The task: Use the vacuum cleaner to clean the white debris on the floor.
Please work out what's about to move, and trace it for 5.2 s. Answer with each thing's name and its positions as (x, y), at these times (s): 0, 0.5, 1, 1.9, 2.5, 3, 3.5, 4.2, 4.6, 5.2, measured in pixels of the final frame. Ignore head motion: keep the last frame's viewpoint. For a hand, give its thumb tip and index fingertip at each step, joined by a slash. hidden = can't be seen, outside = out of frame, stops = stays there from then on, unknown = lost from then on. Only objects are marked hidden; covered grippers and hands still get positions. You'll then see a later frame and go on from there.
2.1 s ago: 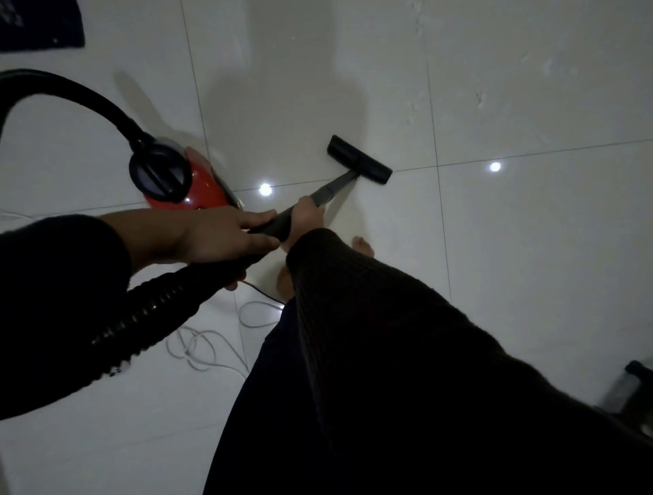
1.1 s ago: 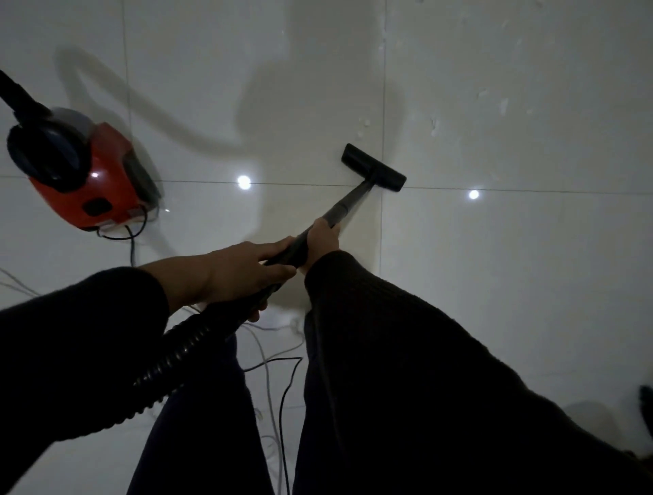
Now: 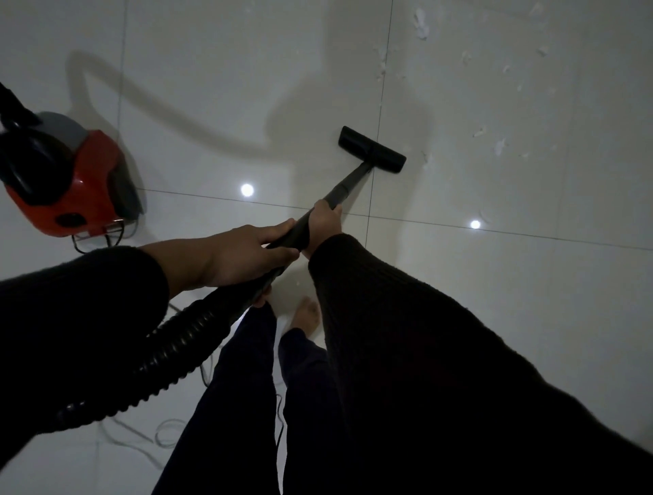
black vacuum wand with floor nozzle: (309, 223) (316, 191) (366, 133) (387, 40) (395, 1) outside outside outside outside outside
left hand: (298, 247)/(301, 212) (302, 203)/(306, 175) (364, 138)/(359, 117) (386, 44)/(376, 25) outside outside outside outside outside outside
right hand: (316, 206)/(336, 201) (324, 181)/(343, 180) (365, 129)/(379, 130) (379, 41)/(395, 45) (389, 4)/(401, 12) outside outside outside outside outside

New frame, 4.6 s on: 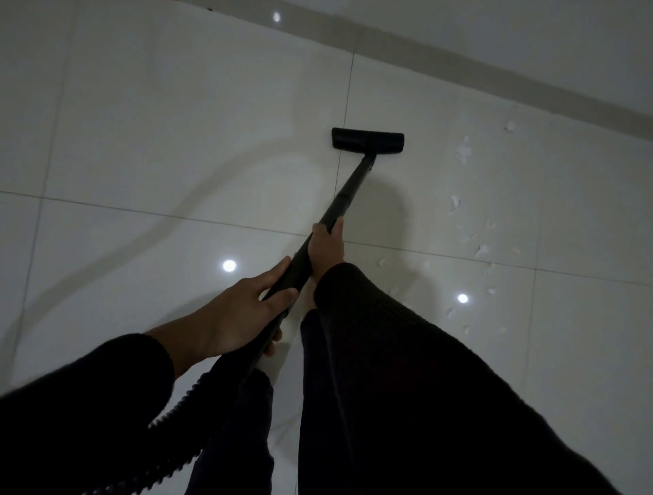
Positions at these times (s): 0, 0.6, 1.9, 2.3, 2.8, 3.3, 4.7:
black vacuum wand with floor nozzle: (316, 242) (352, 138) (358, 261) (355, 320) (379, 383) (385, 455) outside
left hand: (298, 290)/(295, 251) (346, 159)/(336, 136) (348, 305)/(343, 264) (343, 385)/(341, 334) (376, 465)/(367, 408) outside/(376, 493) outside
right hand: (316, 230)/(338, 218) (346, 131)/(366, 126) (356, 248)/(369, 240) (348, 303)/(365, 290) (369, 358)/(382, 340) (376, 421)/(393, 398) outside

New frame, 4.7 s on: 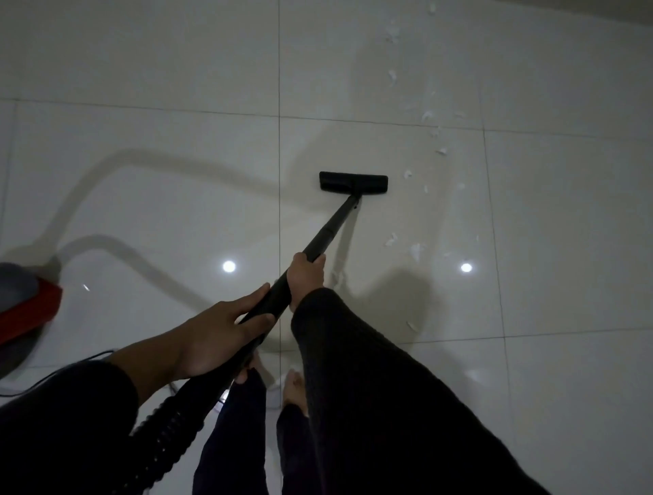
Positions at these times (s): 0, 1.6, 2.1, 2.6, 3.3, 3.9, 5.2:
black vacuum wand with floor nozzle: (299, 270) outside outside outside outside (362, 416) (397, 254)
left hand: (275, 313)/(275, 276) outside outside outside outside (346, 487)/(346, 429) (395, 292)/(387, 259)

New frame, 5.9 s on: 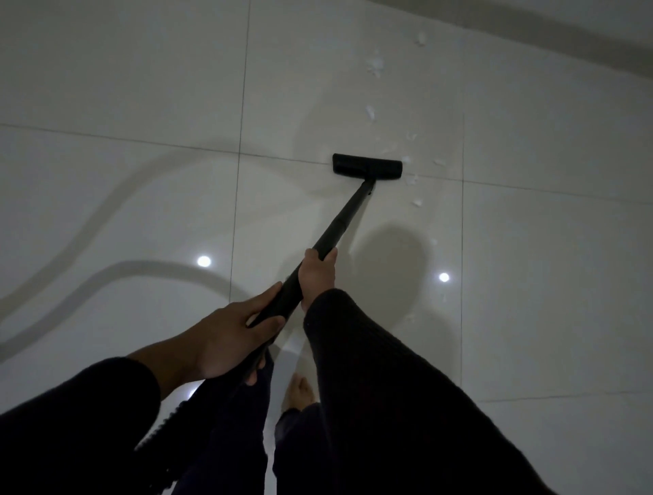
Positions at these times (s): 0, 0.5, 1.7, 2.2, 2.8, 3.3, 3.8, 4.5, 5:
black vacuum wand with floor nozzle: (308, 267) (308, 190) (323, 33) outside outside outside (418, 11) (399, 115) (413, 165)
left hand: (285, 316)/(287, 275) (282, 218)/(285, 191) (304, 38)/(301, 25) outside outside outside (411, 3)/(401, 1) (394, 116)/(385, 106) (414, 177)/(401, 159)
right hand: (308, 252)/(332, 246) (303, 182)/(330, 184) (321, 33)/(344, 43) (361, 0)/(384, 10) outside outside/(426, 8) (409, 17)/(427, 28) (392, 118)/(403, 126) (403, 163)/(422, 166)

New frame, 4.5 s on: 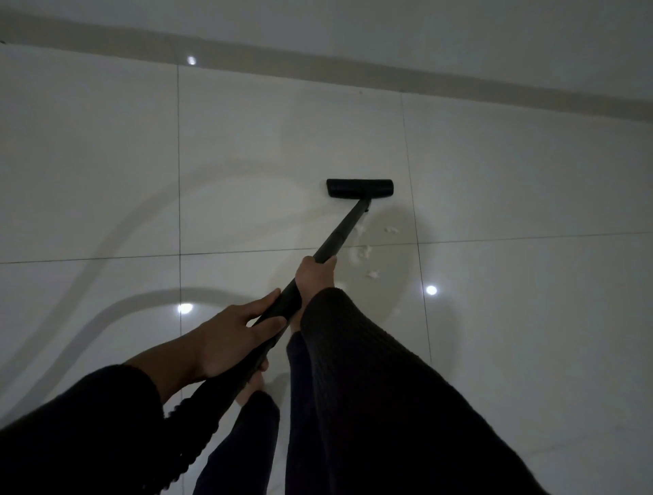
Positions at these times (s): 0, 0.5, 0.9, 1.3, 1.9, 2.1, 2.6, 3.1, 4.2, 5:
black vacuum wand with floor nozzle: (308, 274) (328, 327) (362, 373) (350, 418) outside outside outside outside outside outside
left hand: (286, 315)/(286, 282) (313, 386)/(308, 342) (357, 440)/(347, 391) outside/(333, 448) outside outside outside outside outside outside
right hand: (307, 265)/(326, 258) (324, 312)/(350, 299) (358, 353)/(381, 336) (343, 393)/(367, 372) outside/(364, 475) outside outside outside outside outside

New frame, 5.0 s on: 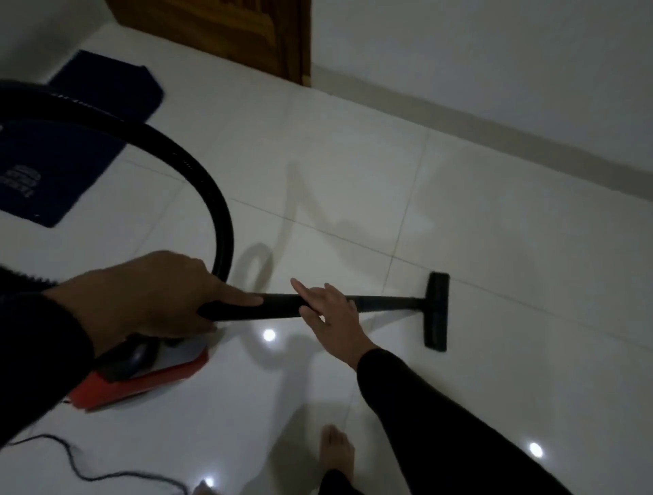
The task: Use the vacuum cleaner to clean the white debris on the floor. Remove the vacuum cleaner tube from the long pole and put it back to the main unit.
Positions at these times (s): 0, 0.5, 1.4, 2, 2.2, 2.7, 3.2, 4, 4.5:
black vacuum wand with floor nozzle: (316, 305) (225, 266) (67, 372) (83, 354) (82, 355) (86, 351) (103, 341) (110, 289) outside
red and black vacuum cleaner main unit: (138, 369) (138, 369) (138, 369) (138, 369) (138, 369) (138, 369) (143, 348) (141, 349) outside
left hand: (233, 321)/(276, 294) (180, 246)/(138, 216) outside (71, 383)/(70, 369) (75, 378)/(76, 371) (81, 380)/(78, 371) (100, 352)/(88, 330) (84, 323)/(87, 298) outside
right hand: (299, 305)/(291, 279) (245, 282)/(221, 264) (73, 384)/(37, 378) (89, 367)/(51, 367) (88, 368)/(50, 366) (90, 358)/(49, 368) (93, 343)/(45, 335) (86, 289)/(47, 265) outside

